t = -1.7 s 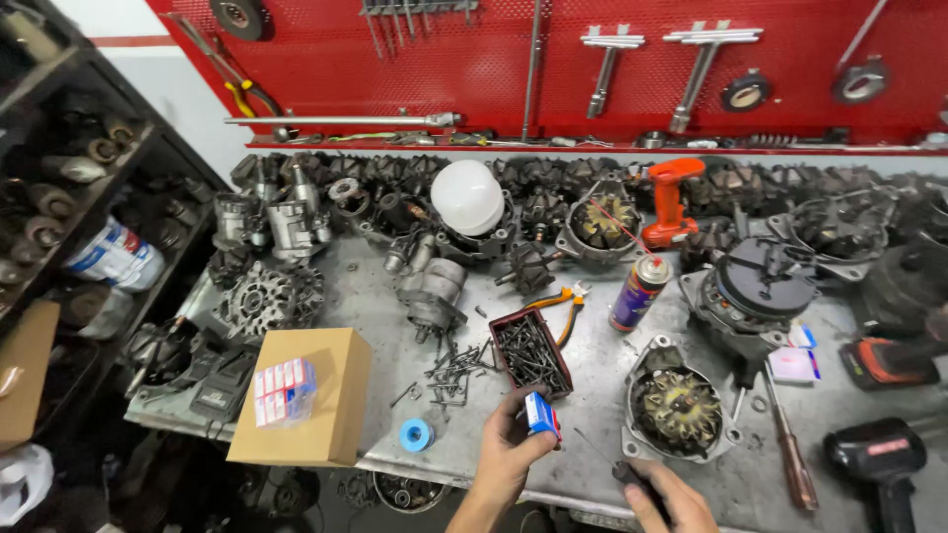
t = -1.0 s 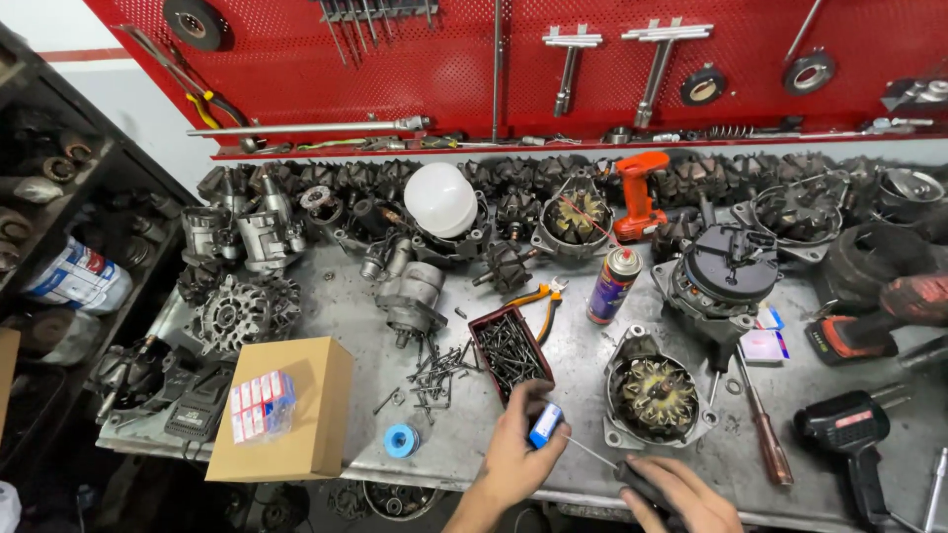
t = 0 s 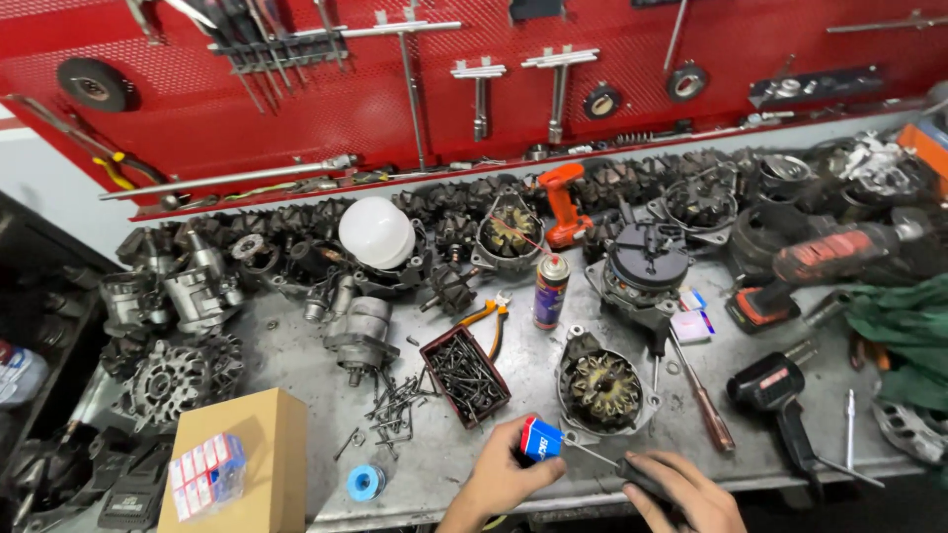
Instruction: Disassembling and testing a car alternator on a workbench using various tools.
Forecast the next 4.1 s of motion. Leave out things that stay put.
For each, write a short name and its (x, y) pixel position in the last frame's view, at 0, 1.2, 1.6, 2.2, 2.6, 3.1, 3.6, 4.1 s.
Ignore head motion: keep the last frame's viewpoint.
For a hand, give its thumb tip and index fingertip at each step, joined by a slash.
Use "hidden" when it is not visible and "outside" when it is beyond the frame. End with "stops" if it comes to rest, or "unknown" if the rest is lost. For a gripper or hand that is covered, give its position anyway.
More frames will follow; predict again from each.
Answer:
small blue SKF bearing box: (541, 438) (565, 450) stops
black-handled screwdriver: (631, 472) (653, 501) (658, 500) (659, 501) (660, 502) (660, 501) (656, 501) (640, 491)
left hand: (556, 468)/(551, 436) (587, 472)/(587, 452) (586, 472)/(592, 447) (574, 476)/(563, 457) (576, 478)/(570, 453) (577, 485)/(567, 455) (574, 479)/(564, 457) (581, 471)/(562, 456)
right hand: (629, 494)/(631, 461) (652, 518)/(657, 491) (661, 518)/(665, 486) (669, 523)/(662, 489) (669, 526)/(663, 493) (669, 526)/(663, 489) (667, 527)/(659, 490) (637, 520)/(644, 485)

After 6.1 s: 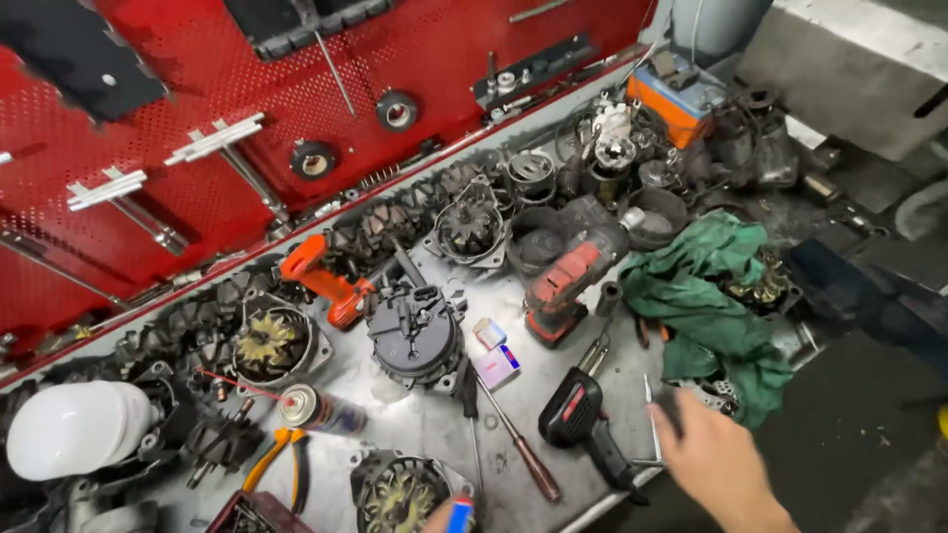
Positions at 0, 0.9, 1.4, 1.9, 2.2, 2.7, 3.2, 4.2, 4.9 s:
small blue SKF bearing box: (459, 515) (468, 522) outside outside outside outside outside (550, 452) (567, 465)
black-handled screwdriver: (665, 404) (535, 370) stops
left hand: (487, 524)/(469, 508) (442, 525)/(464, 490) outside outside outside outside outside (526, 472)/(518, 459) (549, 480)/(556, 469)
right hand: (650, 418)/(672, 410) (508, 463)/(504, 413) outside outside outside outside outside (570, 443)/(548, 428) (579, 486)/(554, 439)

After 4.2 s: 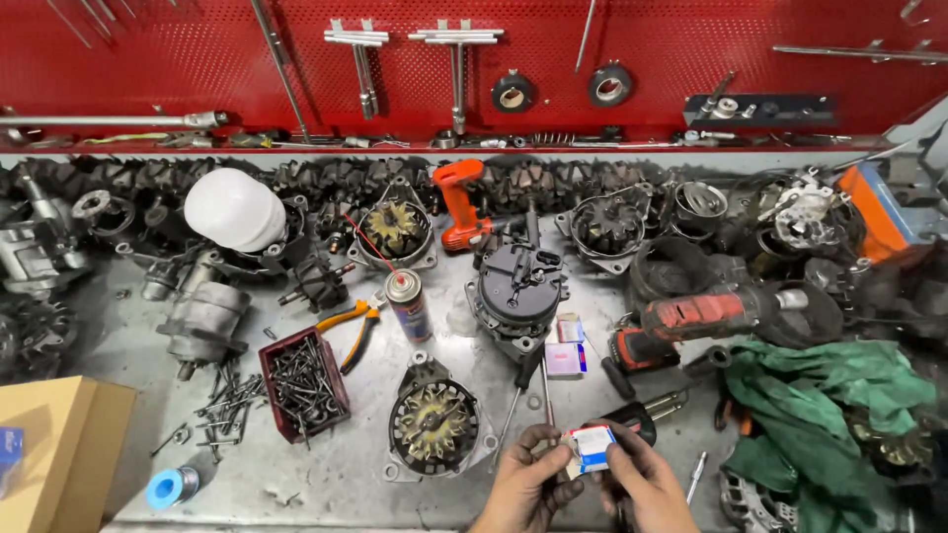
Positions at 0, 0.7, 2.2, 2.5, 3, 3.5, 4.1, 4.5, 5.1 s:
small blue SKF bearing box: (591, 449) (602, 468) (614, 380) (596, 309) stops
black-handled screwdriver: (613, 372) (613, 372) hidden (606, 373) (620, 396) (500, 501) (463, 514) (459, 520) outside
small steel ball bearing: hidden hidden (549, 454) (537, 448) (504, 460) (437, 473) (408, 496) (414, 503) (417, 515)
clear plastic bearing wrapper: hidden hidden (551, 454) (539, 447) (505, 455) (438, 472) (410, 495) (417, 503) (421, 514)
left hand: (561, 450)/(557, 436) (577, 471)/(585, 467) (540, 434)/(555, 443) (534, 456)/(538, 438) (483, 455)/(501, 457) (415, 468)/(434, 473) (387, 492)/(407, 500) (390, 491)/(411, 496) (399, 496)/(422, 499)
right hand: (612, 454)/(596, 429) (605, 492)/(603, 441) (594, 411)/(640, 360) (611, 395)/(624, 385) (606, 402)/(624, 382) (490, 522)/(504, 484) outside/(469, 509) outside/(463, 511) outside/(478, 519)

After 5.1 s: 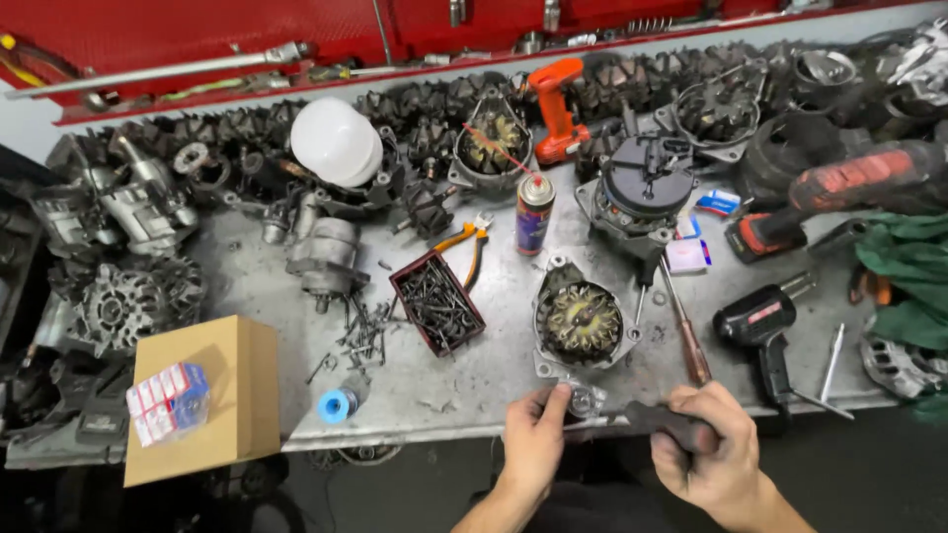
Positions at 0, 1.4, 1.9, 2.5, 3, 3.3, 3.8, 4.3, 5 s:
black-handled screwdriver: (646, 419) (631, 419) (618, 410) (592, 424) (612, 443) (620, 450) (611, 464) (633, 429) (628, 433)
small steel ball bearing: (581, 401) (576, 400) (576, 402) (567, 391) (577, 409) (583, 422) (585, 438) (585, 409) (591, 420)
clear plastic bearing wrapper: (585, 400) (582, 398) (582, 402) (571, 387) (580, 403) (585, 416) (584, 440) (586, 405) (590, 416)
left hand: (563, 385)/(580, 389) (558, 382)/(565, 390) (560, 383)/(570, 397) (550, 382)/(565, 390) (566, 387)/(578, 404) (575, 400)/(587, 415) (577, 416)/(585, 422) (574, 388)/(588, 399) (581, 435)/(587, 393)
right hand: (645, 428)/(657, 394) (632, 429)/(656, 398) (616, 423)/(630, 383) (587, 426)/(579, 396) (615, 446)/(574, 403) (620, 453)/(590, 419) (618, 470)/(604, 442) (615, 435)/(609, 425) (593, 451)/(600, 445)

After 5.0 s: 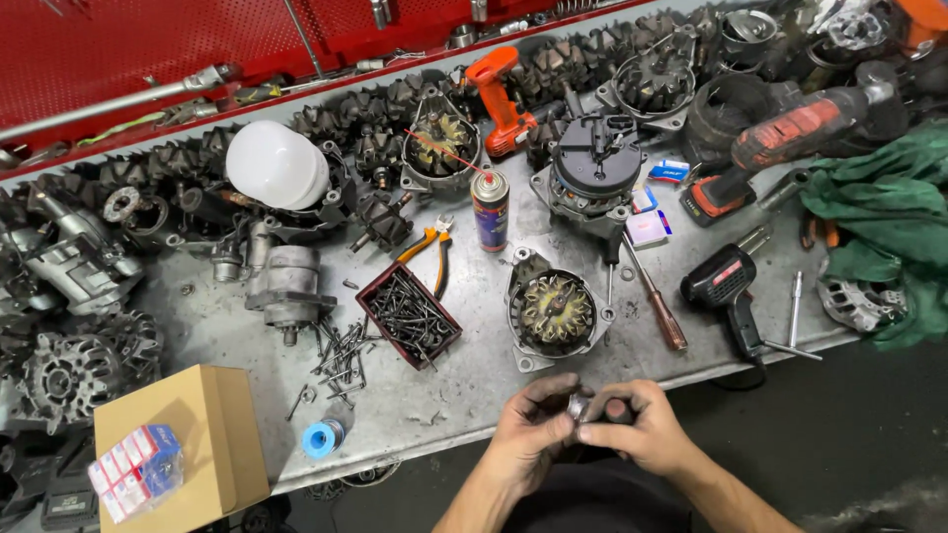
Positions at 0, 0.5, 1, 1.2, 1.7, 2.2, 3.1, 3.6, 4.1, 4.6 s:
black-handled screwdriver: (616, 413) (622, 426) (622, 403) (642, 445) (713, 397) (800, 341) (617, 347) (493, 374) (501, 382) (482, 381)
small steel ball bearing: (579, 407) (578, 431) (581, 409) (592, 409) (667, 392) (749, 339) (618, 286) (566, 304) stops
clear plastic bearing wrapper: (578, 404) (568, 422) (580, 404) (595, 404) (680, 378) (703, 287) hidden hidden hidden hidden
left hand: (570, 426)/(571, 382) (575, 443)/(561, 419) (575, 420)/(580, 403) (584, 415)/(582, 402) (675, 371)/(677, 355) (705, 274)/(692, 282) (626, 386)/(632, 390) (513, 412)/(517, 404) (501, 416)/(499, 411) (481, 410)/(476, 405)
right hand: (586, 437)/(591, 430) (602, 454)/(598, 444) (597, 404)/(590, 407) (614, 399)/(596, 411) (682, 405)/(679, 380) (760, 346)/(770, 329) (637, 298)/(634, 282) (566, 324)/(562, 289) (564, 320)/(556, 291) (578, 340)/(577, 302)

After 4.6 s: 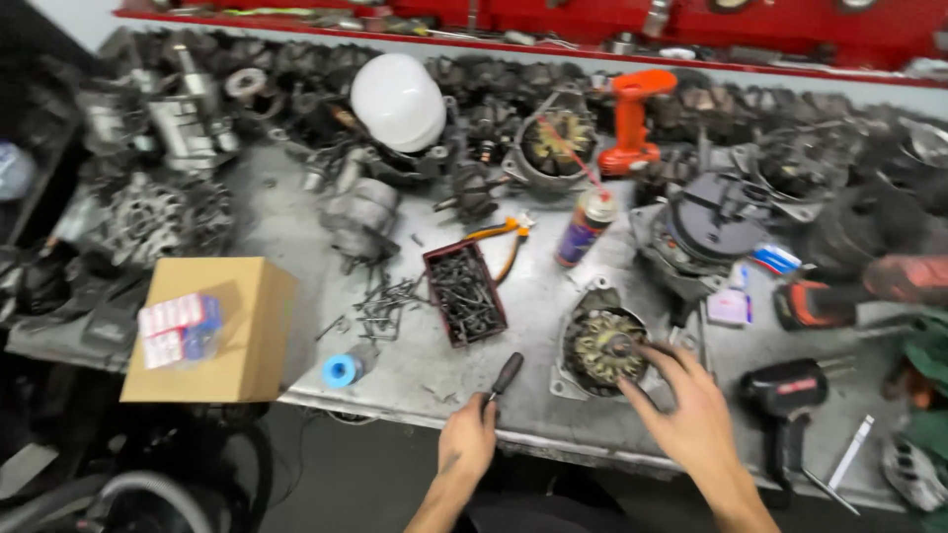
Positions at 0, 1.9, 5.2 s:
black-handled screwdriver: (502, 382) (475, 388) (475, 388)
deep metal socket: (886, 339) outside (625, 336)
left hand: (491, 408)/(487, 401) (495, 467)/(481, 457) (582, 405)/(533, 382)
right hand: (623, 388)/(636, 351) outside unknown

